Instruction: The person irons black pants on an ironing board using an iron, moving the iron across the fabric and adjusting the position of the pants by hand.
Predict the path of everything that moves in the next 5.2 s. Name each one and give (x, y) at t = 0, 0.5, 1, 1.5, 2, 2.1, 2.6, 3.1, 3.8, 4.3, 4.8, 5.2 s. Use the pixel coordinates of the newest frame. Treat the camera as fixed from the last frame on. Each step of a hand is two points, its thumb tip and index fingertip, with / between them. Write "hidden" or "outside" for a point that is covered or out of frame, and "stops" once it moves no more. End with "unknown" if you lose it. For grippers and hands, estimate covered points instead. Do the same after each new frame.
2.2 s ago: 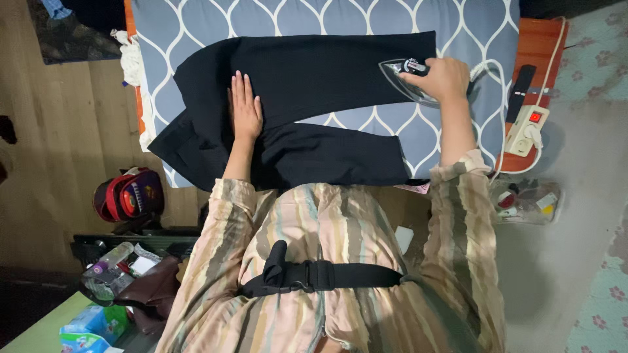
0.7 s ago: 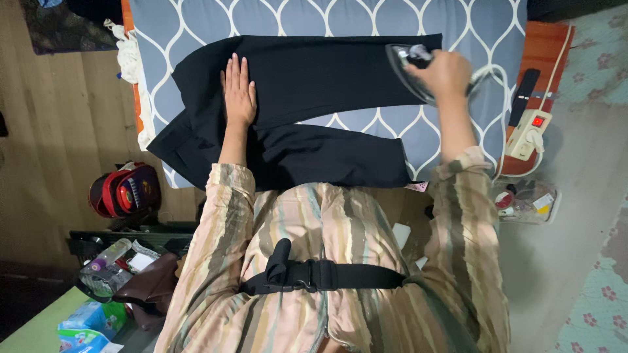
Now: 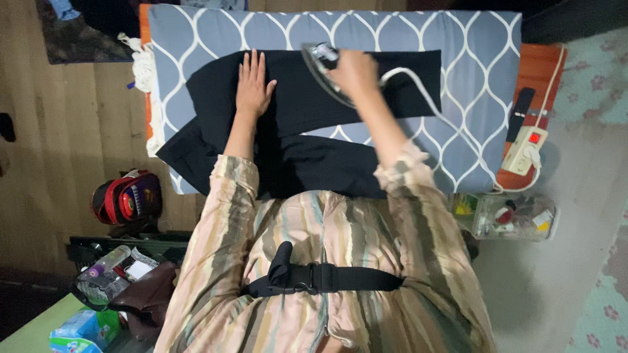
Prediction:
black corded iron: (336, 75) (320, 70) (321, 74) (334, 68) (345, 64) (346, 65) (348, 69) (349, 71) (445, 63) (385, 79) (322, 92) (324, 93)
left hand: (275, 81)/(260, 53) (275, 73)/(261, 46) (273, 72)/(259, 45) (273, 71)/(259, 45) (274, 71)/(260, 44) (274, 71)/(259, 45) (273, 72)/(259, 46) (272, 73)/(258, 47) (272, 72)/(258, 47) (266, 92)/(252, 71) (260, 97)/(250, 78) (260, 98)/(250, 78)
right hand: (326, 72)/(343, 64) (309, 69)/(323, 62) (311, 78)/(324, 67) (323, 67)/(339, 61) (335, 63)/(351, 59) (336, 64)/(351, 59) (338, 73)/(352, 63) (340, 75)/(353, 65) (431, 53)/(455, 51) (373, 78)/(392, 68) (318, 106)/(323, 92) (321, 103)/(325, 91)

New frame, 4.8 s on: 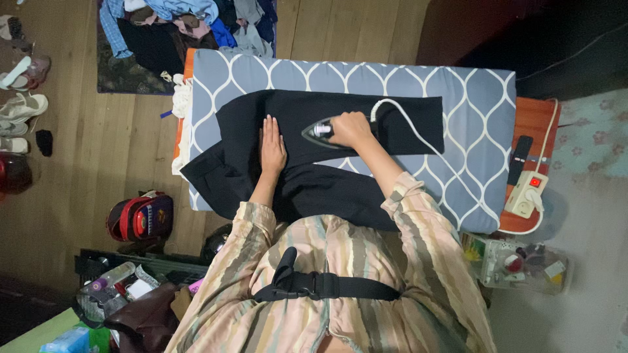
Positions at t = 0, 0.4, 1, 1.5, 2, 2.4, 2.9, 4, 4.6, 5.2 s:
black corded iron: (336, 132) (338, 133) (342, 123) (345, 122) (349, 118) (351, 119) (356, 117) (359, 116) (359, 116) (359, 121)
right hand: (332, 144)/(337, 133) (334, 142)/(339, 131) (334, 128)/(345, 120) (335, 127)/(347, 119) (338, 121)/(352, 115) (341, 123)/(354, 116) (343, 123)/(355, 112) (347, 122)/(363, 116) (349, 119)/(364, 113) (350, 127)/(362, 119)

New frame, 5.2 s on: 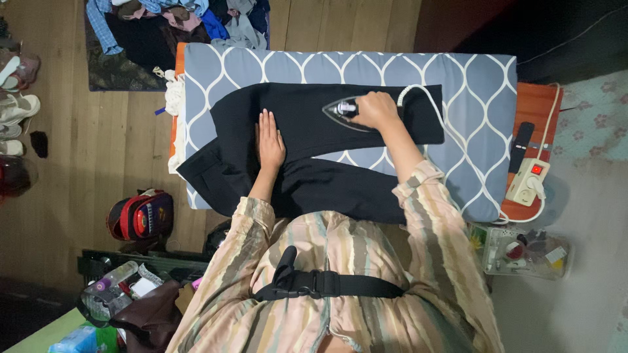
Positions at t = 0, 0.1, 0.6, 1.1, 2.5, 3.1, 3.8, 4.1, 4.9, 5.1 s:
black pants: (293, 139) (293, 139) (293, 139) (293, 139) (293, 139) (293, 139) (293, 139) (293, 139) (314, 135) (325, 132)
black corded iron: (358, 112) (359, 113) (359, 113) (359, 115) (360, 116) (428, 113) (489, 106) (500, 105) stops
left hand: (277, 130)/(270, 112) (278, 131)/(270, 112) (276, 130)/(268, 111) (276, 130)/(269, 111) (277, 130)/(269, 111) (277, 131)/(270, 112) (279, 131)/(271, 113) (284, 130)/(274, 112) (306, 146)/(314, 123) (311, 145)/(323, 121)
right hand: (349, 117)/(362, 109) (351, 123)/(361, 112) (349, 122)/(361, 110) (353, 127)/(361, 114) (352, 126)/(362, 114) (409, 106)/(429, 104) (471, 97)/(494, 99) (433, 119)/(446, 119) (435, 109)/(427, 112) (469, 117)/(464, 118)

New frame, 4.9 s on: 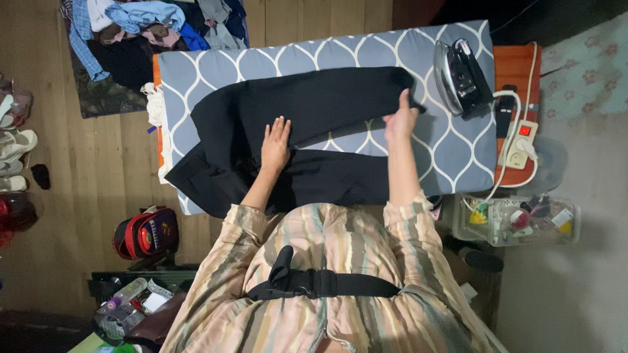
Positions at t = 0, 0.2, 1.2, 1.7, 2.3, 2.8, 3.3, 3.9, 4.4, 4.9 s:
black pants: (292, 132) (301, 128) (336, 149) (331, 152) (332, 153) (328, 153) (329, 152) (323, 157) (325, 151) (325, 145)
black corded iron: (463, 77) (463, 77) (456, 73) (428, 76) (373, 134) (371, 129) (380, 117) (291, 117) (299, 105) (309, 99)
left hand: (284, 144)/(289, 120) (287, 142)/(296, 117) (322, 134)/(325, 115) (241, 103)/(214, 92) (261, 115)/(251, 96) (250, 110)/(233, 97) (240, 108)/(234, 102) (240, 108)/(234, 106) (244, 104)/(242, 103) (250, 98)/(250, 98)
right hand: (406, 90)/(400, 95) (438, 93)/(436, 95) (455, 73)/(478, 59) (411, 64)/(432, 48) (352, 139)/(363, 127) (353, 126)/(366, 116) (368, 107)/(381, 96) (285, 125)/(283, 109) (289, 115)/(293, 100) (293, 99)/(304, 85)

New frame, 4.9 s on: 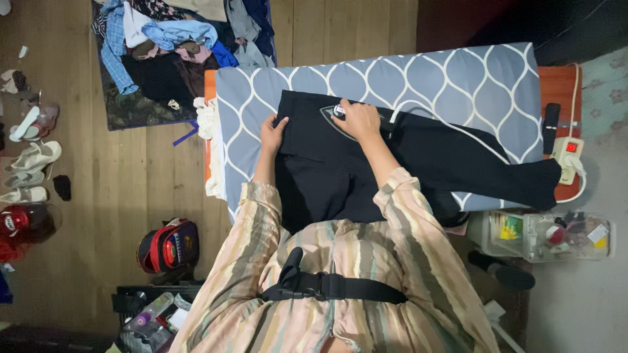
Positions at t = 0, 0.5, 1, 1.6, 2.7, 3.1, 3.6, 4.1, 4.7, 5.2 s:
black pants: (358, 165) (361, 166) (361, 161) (350, 163) stops
left hand: (287, 118)/(286, 118) (291, 118)/(289, 119) (288, 117)/(285, 119) (270, 119)/(261, 114) (281, 132)/(259, 119) stops
right hand: (331, 119)/(342, 107) (337, 118)/(350, 107) (338, 117)/(349, 105) (330, 135)/(336, 123) (326, 129)/(337, 119) (328, 128)/(338, 118) (329, 128)/(340, 118) (330, 126)/(340, 112) stops

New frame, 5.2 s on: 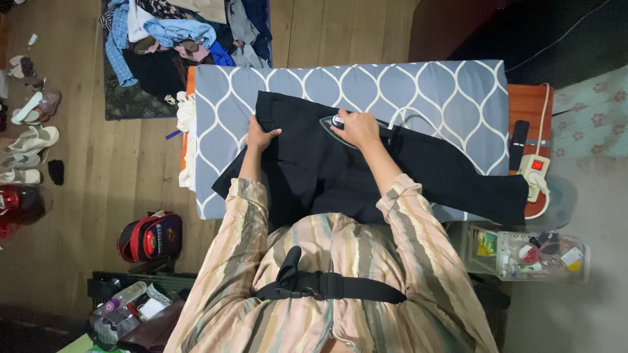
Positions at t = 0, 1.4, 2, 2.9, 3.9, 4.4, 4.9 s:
black corded iron: (352, 130) (353, 133) (354, 133) (356, 134) (328, 140) (313, 139) (326, 138)
left hand: (281, 131)/(258, 116) (279, 131)/(258, 116) (280, 131)/(258, 117) (279, 132)/(258, 119) (266, 130)/(264, 132) stops
right hand: (332, 127)/(344, 116) (334, 134)/(345, 123) (333, 134)/(344, 123) (335, 134)/(347, 125) (318, 142)/(328, 132) (301, 144)/(311, 135) (316, 144)/(328, 136)

